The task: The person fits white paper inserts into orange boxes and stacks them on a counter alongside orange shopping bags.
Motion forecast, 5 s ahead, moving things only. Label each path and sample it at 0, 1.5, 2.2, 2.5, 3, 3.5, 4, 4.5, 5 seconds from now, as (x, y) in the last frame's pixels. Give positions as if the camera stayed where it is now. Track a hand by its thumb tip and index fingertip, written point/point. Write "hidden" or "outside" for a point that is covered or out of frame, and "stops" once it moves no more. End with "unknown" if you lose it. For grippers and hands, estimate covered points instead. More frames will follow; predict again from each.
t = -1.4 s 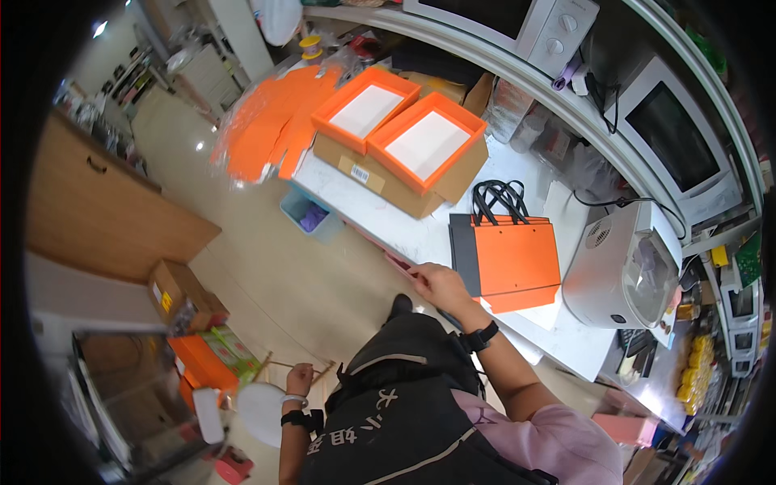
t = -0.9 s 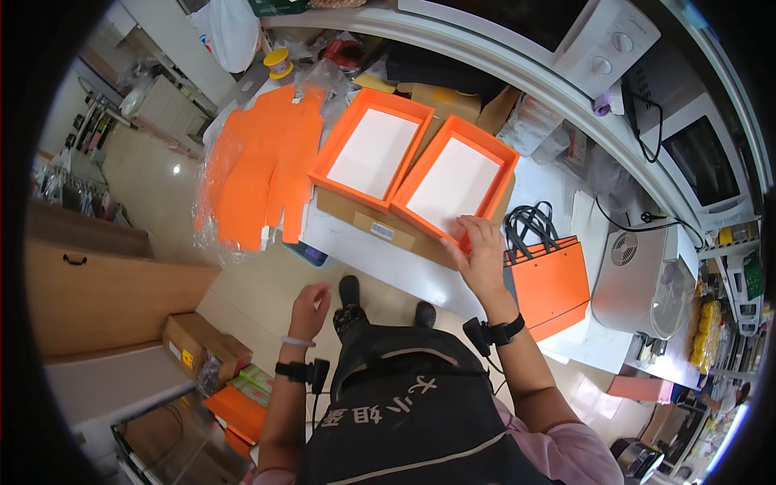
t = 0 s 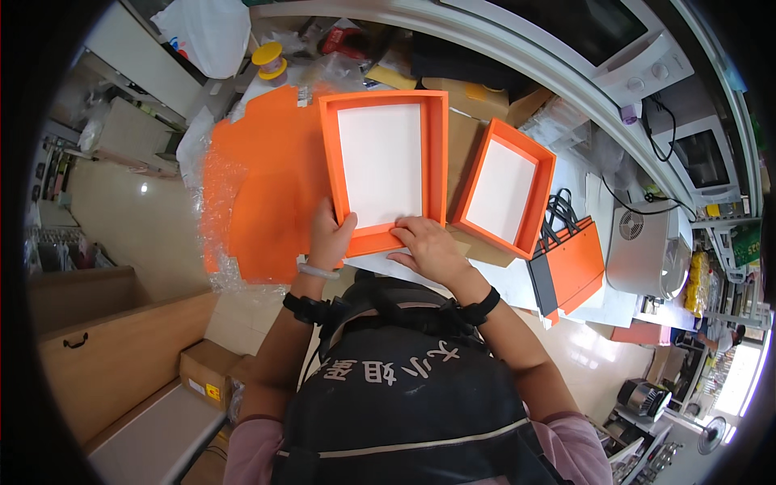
larger orange box tray with white interior: (383, 170) (373, 171) (367, 172) (370, 171) (378, 170) (390, 177) (396, 177) (407, 177) (415, 183)
left hand: (351, 215)/(345, 199) (352, 208)/(325, 188) (360, 222)/(330, 204) (356, 224)/(335, 205) (351, 224)/(341, 207) (350, 222)/(345, 204) (364, 211)/(355, 192) (385, 243)/(388, 228) (392, 244)/(402, 240)
right hand: (393, 253)/(397, 231) (386, 235)/(381, 225) (387, 238)/(381, 227) (385, 237)/(382, 227) (390, 237)/(385, 222) (372, 243)/(386, 239) (393, 233)/(388, 229) (411, 230)/(409, 226) (445, 237)/(432, 233)

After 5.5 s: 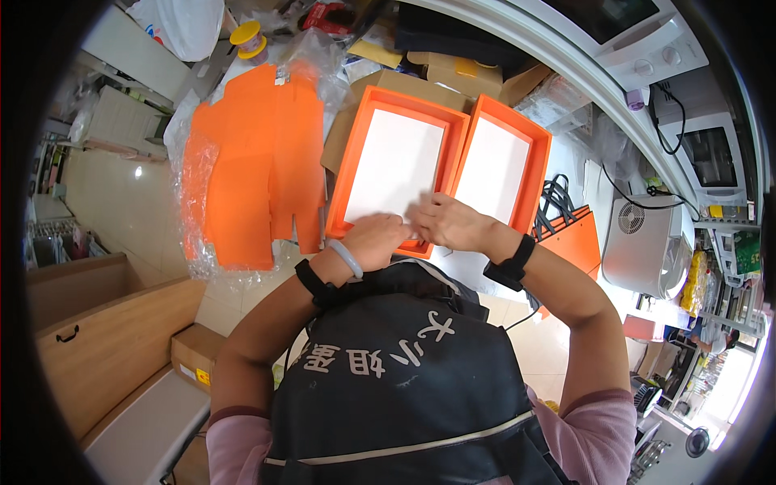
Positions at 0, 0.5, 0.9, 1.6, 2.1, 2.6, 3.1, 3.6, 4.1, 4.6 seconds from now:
larger orange box tray with white interior: (398, 170) (388, 177) (382, 177) (376, 180) (364, 182) (373, 187) (390, 179) (402, 181) (399, 179) (400, 185)
left hand: (390, 246)/(403, 240) (406, 255)/(396, 246) (400, 250)/(388, 252) (376, 246)/(377, 241) (371, 248)/(372, 244) (379, 254)/(378, 256) (381, 246)/(389, 239) (363, 185)/(362, 162) (359, 207)/(344, 182) (347, 211)/(347, 195)
right hand: (428, 231)/(425, 225) (424, 226)/(411, 219) (413, 229)/(403, 218) (403, 229)/(398, 218) (405, 239)/(400, 232) (417, 251)/(417, 246) (417, 259)/(411, 245) (406, 272)/(409, 239) (355, 254)/(367, 233) (363, 266)/(383, 239)

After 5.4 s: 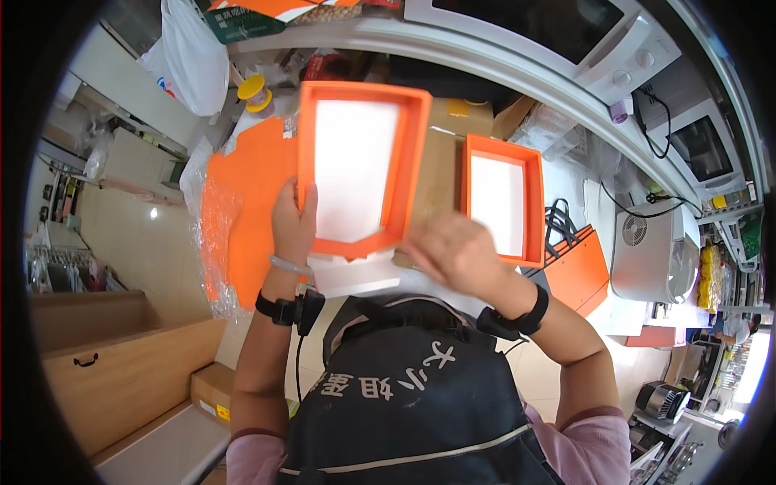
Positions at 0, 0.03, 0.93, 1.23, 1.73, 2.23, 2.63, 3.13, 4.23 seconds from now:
larger orange box tray with white interior: (358, 172) (367, 173) (360, 236) (345, 196) (336, 211) (338, 218) (343, 232) (340, 233) (372, 190)
left hand: (312, 187)/(306, 183) (315, 186)/(307, 179) (352, 183)/(347, 163) (368, 218)/(358, 194) (366, 174)/(367, 170) (382, 194)/(376, 190) (388, 197)/(390, 200) (397, 210)/(398, 206) (351, 225)/(353, 223)
right hand: (416, 251)/(416, 233) (421, 225)/(422, 211) (422, 198)/(426, 190) (421, 202)/(434, 176) (407, 234)/(408, 233) (410, 251)/(406, 242) (428, 219)/(430, 200) (428, 224)/(421, 211) (432, 222)/(440, 194)

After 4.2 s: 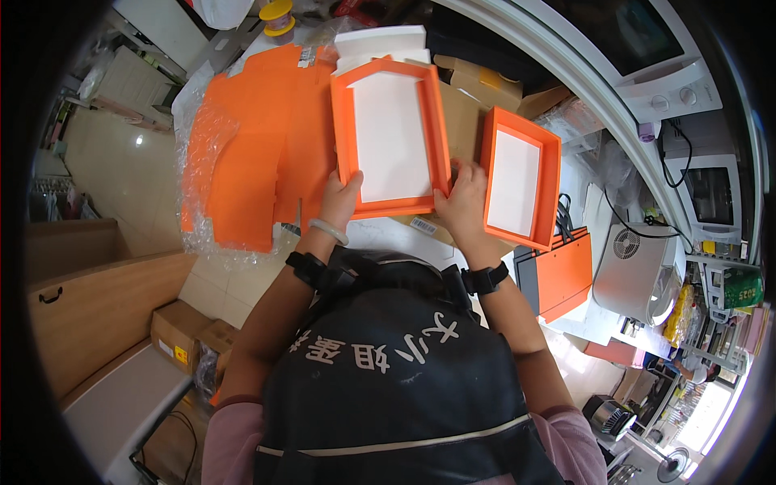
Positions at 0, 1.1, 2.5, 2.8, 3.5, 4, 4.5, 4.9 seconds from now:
larger orange box tray with white interior: (389, 137) (409, 135) (427, 144) (426, 166) (422, 193) (425, 196) (421, 195) (413, 194)
left hand: (358, 168)/(359, 167) (367, 168)/(362, 166) (376, 170)/(367, 166) (374, 183)/(367, 168) (393, 275)/(388, 252) (400, 283)/(415, 265) (418, 290)/(426, 273) (413, 272)/(409, 274)
right hand: (443, 184)/(460, 158) (374, 204)/(370, 199) (387, 206)/(384, 205) (405, 225)/(402, 224) (465, 274)/(441, 258) (457, 274)/(456, 269) (462, 271)/(456, 264) (454, 270)/(450, 264)

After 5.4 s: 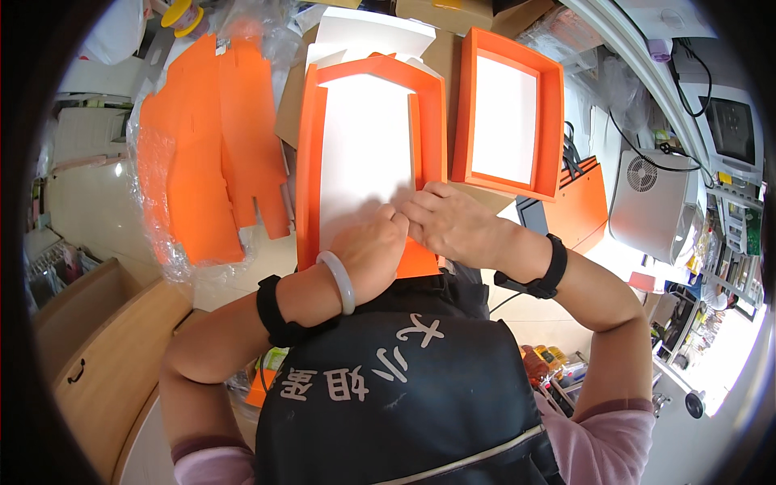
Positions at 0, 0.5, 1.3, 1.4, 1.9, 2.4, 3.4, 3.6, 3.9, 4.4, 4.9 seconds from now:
larger orange box tray with white interior: (370, 158) (385, 157) (394, 148) (394, 149) (393, 140) (335, 95) (327, 109) (349, 121) (349, 135) (292, 195) (206, 231)
left hand: (378, 250)/(389, 239) (374, 237)/(366, 235) (334, 182)/(319, 178) (340, 182)/(321, 170) (343, 189)/(331, 157) (301, 136)/(282, 124) (273, 153)/(242, 126) (288, 149)/(264, 126) (276, 155)/(259, 141) (228, 165)/(173, 125) (159, 200)/(150, 162)
right hand: (432, 239)/(416, 218) (410, 252)/(428, 232) (349, 260)/(365, 239) (355, 246)/(359, 233) (384, 228)/(378, 218) (368, 260)/(395, 245) (388, 38)/outside (388, 32)/(398, 11) (379, 50)/(404, 13) (332, 93)/(335, 87) (229, 146)/(229, 142)

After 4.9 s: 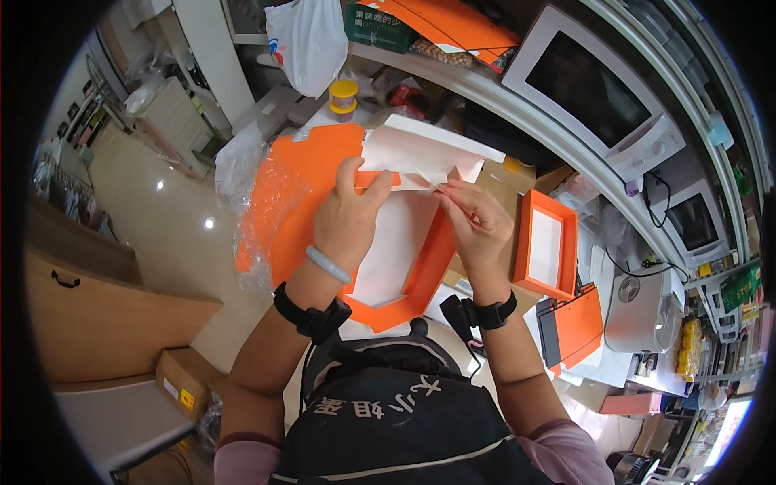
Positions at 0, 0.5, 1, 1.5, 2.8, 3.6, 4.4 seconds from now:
larger orange box tray with white interior: (398, 233) (354, 215) (362, 196) (336, 212) (361, 253) (352, 242) (493, 146)
left hand: (364, 200)/(384, 176) (303, 165)/(302, 155) (315, 187)/(304, 176) (298, 191)/(302, 197) (324, 264)/(314, 228) (269, 276)/(298, 238) (314, 243)/(304, 225)
right hand: (443, 196)/(452, 194) (422, 179)/(477, 167) (403, 205)/(459, 187) (344, 303)/(341, 278) (367, 264)/(353, 272) (417, 270)/(433, 260) (575, 228)/(575, 222)

